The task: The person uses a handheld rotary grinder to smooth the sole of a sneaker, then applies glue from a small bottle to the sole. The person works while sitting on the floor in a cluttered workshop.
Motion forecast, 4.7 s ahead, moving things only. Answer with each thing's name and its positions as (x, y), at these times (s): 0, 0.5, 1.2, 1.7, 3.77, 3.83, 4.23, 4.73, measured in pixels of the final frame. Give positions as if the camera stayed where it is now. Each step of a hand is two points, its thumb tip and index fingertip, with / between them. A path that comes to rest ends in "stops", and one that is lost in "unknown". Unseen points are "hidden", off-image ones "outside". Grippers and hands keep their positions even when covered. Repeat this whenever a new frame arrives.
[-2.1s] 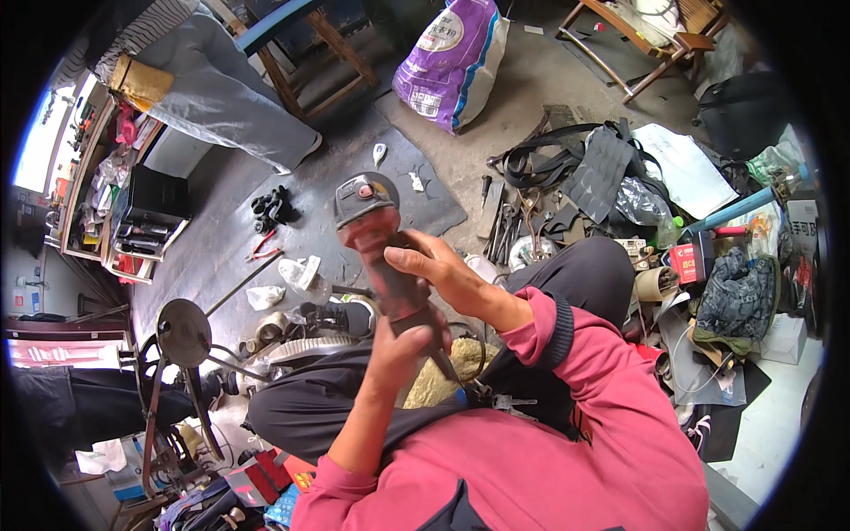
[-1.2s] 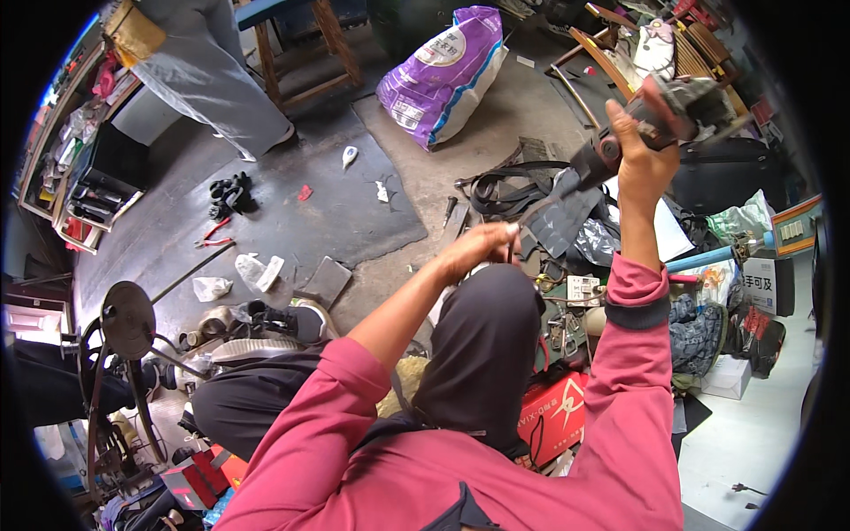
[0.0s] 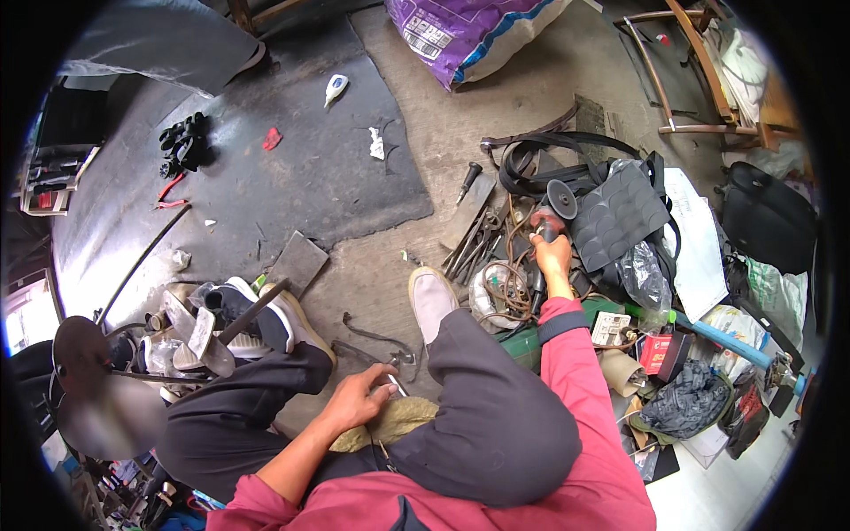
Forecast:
left hand: (394, 389)/(394, 372) (388, 390)/(387, 372) (376, 397)/(375, 379) (365, 398)/(368, 382) (298, 397)/(294, 394) (296, 395)/(292, 395) (304, 402)/(303, 397) (322, 403)/(318, 390)
right hand: (531, 235)/(549, 243) (530, 230)/(549, 237) (518, 245)/(553, 233) (494, 350)/(503, 331) (546, 358)/(539, 351) (552, 357)/(544, 349) (524, 369)/(524, 361) (528, 361)/(521, 355)

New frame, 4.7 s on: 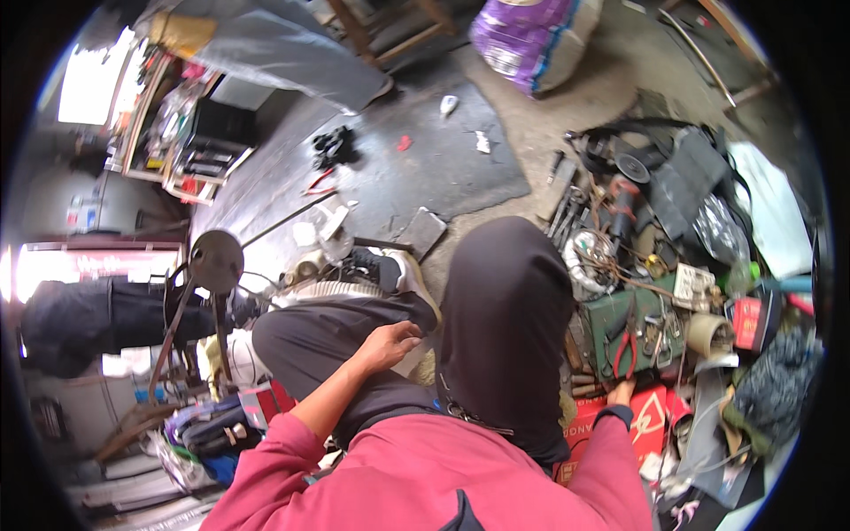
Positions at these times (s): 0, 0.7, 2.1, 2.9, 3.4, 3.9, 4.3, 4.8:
small white glue bottle: hidden hidden (352, 263) (347, 261) (360, 269) (331, 339) (343, 331) hidden
small white bottle cap: hidden hidden (341, 231) (343, 210) (357, 235) hidden hidden hidden
left hand: (417, 341)/(417, 333) (436, 350)/(439, 333) (306, 347)/(304, 341) (358, 292)/(364, 254) (380, 283)/(393, 272) (347, 343)/(382, 350) (376, 337)/(389, 339) (407, 344)/(414, 339)
right hand: (630, 369)/(625, 364) (614, 402)/(607, 405) (340, 244)/(340, 237) (338, 213)/(345, 220) (335, 222)/(333, 215) (287, 283)/(319, 309) (281, 304)/(306, 321) (284, 330)/(321, 345)

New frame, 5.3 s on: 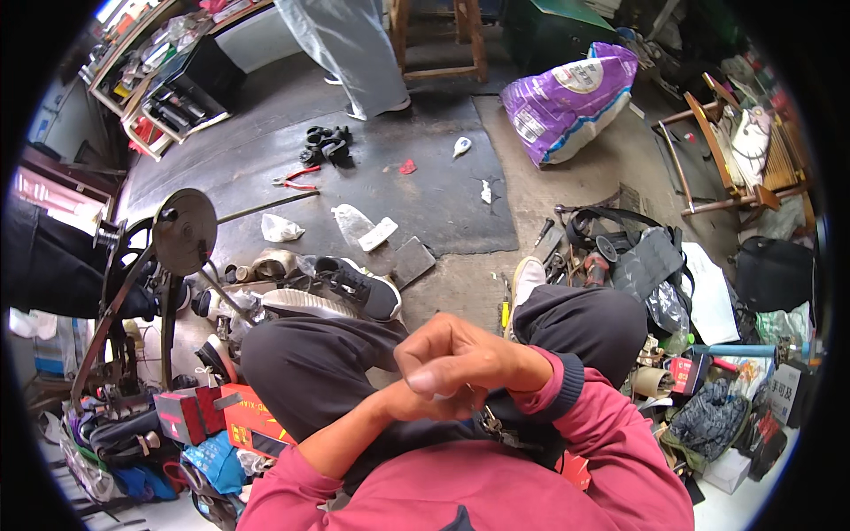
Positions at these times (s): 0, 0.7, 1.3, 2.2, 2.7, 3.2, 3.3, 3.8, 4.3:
small white glue bottle: hidden (435, 332) (427, 318) (451, 264) (452, 267) (437, 316) (439, 315) (443, 318) (450, 321)
small white bottle cap: hidden (446, 311) (437, 296) (490, 238) (488, 239) (452, 293) (455, 289) (461, 294) (473, 299)
left hand: (465, 399)/(472, 383) (458, 343)/(457, 336) (450, 323)/(438, 294) (444, 320)/(418, 276) (446, 314)/(420, 274) (455, 315)/(445, 284) (455, 314)/(444, 295) (459, 317)/(444, 310) (464, 322)/(448, 312)
right hand: (407, 364)/(438, 382) (476, 215)/(476, 195) (427, 325)/(430, 312) (469, 261)/(466, 241) (467, 262)/(465, 244) (433, 314)/(439, 305) (437, 307)/(451, 301) (443, 311)/(461, 306) (452, 310)/(474, 304)

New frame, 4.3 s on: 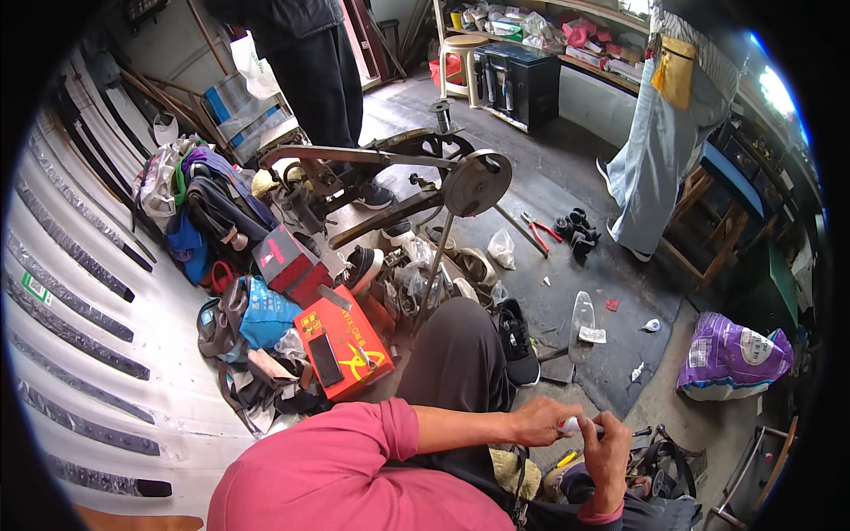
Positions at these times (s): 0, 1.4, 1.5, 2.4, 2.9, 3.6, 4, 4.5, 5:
small white glue bottle: (568, 426) (555, 434) (556, 434) (562, 408) (560, 408) (552, 425) (555, 418) (557, 406) (562, 404)
small white bottle cap: (595, 427) (576, 438) (577, 438) (646, 424) (671, 460) (616, 432) stops
left hand: (572, 435)/(571, 420) (540, 437)/(552, 432) (541, 436)/(553, 430) (572, 426)/(559, 421) (567, 420)/(564, 420) (562, 438)/(552, 435) (564, 430)/(555, 429) (559, 418)/(558, 416) (567, 415)/(560, 413)
right hand: (582, 421)/(593, 430) (563, 441)/(572, 436) (563, 444)/(569, 440) (648, 431)/(651, 420) (670, 460)/(672, 462) (610, 436)/(615, 436) (587, 459)/(595, 458) (535, 497)/(537, 494) (600, 468)/(600, 468)

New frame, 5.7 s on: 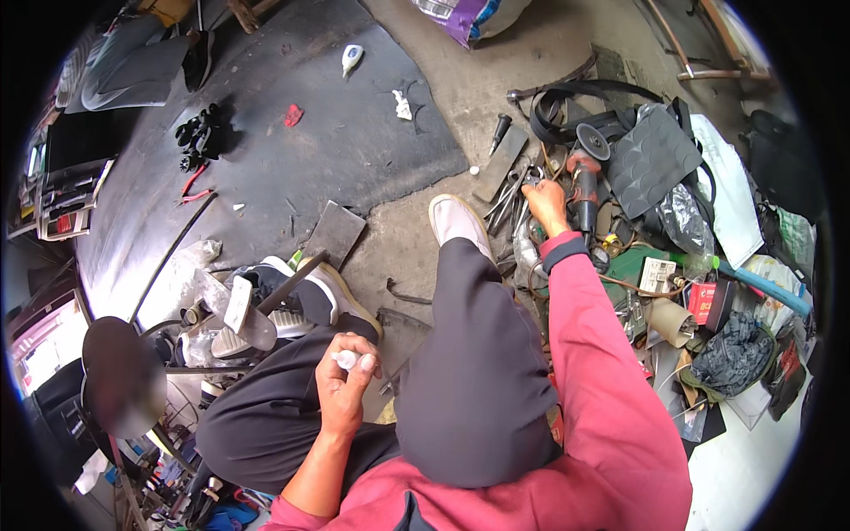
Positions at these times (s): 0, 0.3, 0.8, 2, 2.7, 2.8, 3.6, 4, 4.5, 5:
small white glue bottle: (347, 361) (346, 375) (356, 397) (334, 414) (367, 405) (368, 405) (380, 401) (370, 403) (387, 408) (347, 395)
dark metal pincers: (533, 179) (575, 178) (709, 165) (343, 422) (332, 451) (334, 450) (330, 474) (327, 464) (323, 488) (333, 423)
left hand: (372, 356)/(370, 356) (374, 371)/(372, 372) (386, 397)/(382, 391) (342, 422)/(354, 411) (381, 407)/(353, 396) (383, 407)/(355, 396) (398, 415)/(382, 393) (388, 418)/(385, 395) (400, 419)/(390, 400) (373, 403)/(359, 394)
right hand: (524, 185)/(535, 195) (560, 182)/(562, 189) (730, 186)/(672, 135) (350, 400)/(265, 399) (330, 464)/(285, 453) (330, 463)/(298, 453) (278, 497)/(311, 452) (279, 488)/(297, 443) (278, 513)/(335, 471) (366, 405)/(280, 424)

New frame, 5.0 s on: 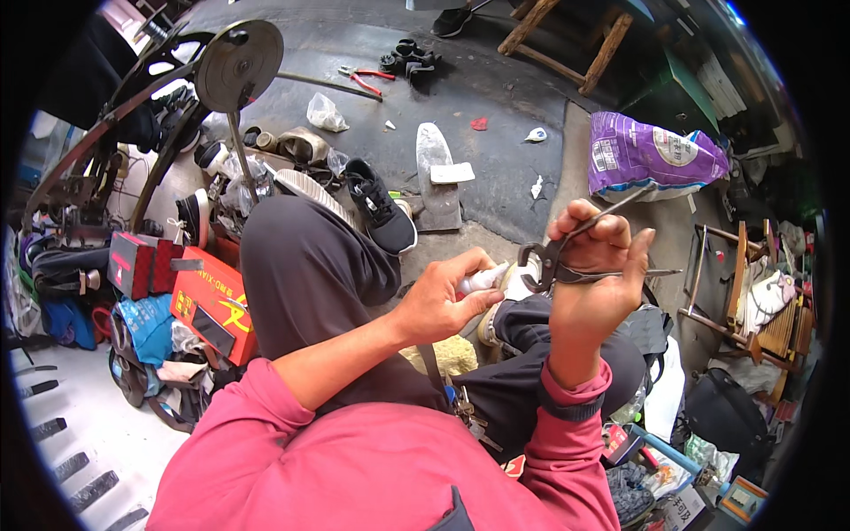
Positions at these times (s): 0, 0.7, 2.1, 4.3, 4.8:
small white glue bottle: (478, 281) (457, 275) (456, 286) (464, 292) (468, 297)
dark metal pincers: (551, 264) (510, 250) (500, 258) (516, 264) (525, 271)
left hand: (500, 297)/(486, 287) (492, 281)/(483, 279) (490, 309)/(489, 290) (499, 295)/(485, 301) (501, 305)/(496, 302)
right hand: (657, 236)/(605, 227) (610, 221)/(578, 203) (604, 201)/(557, 182) (630, 197)/(583, 182) (639, 213)/(587, 209)

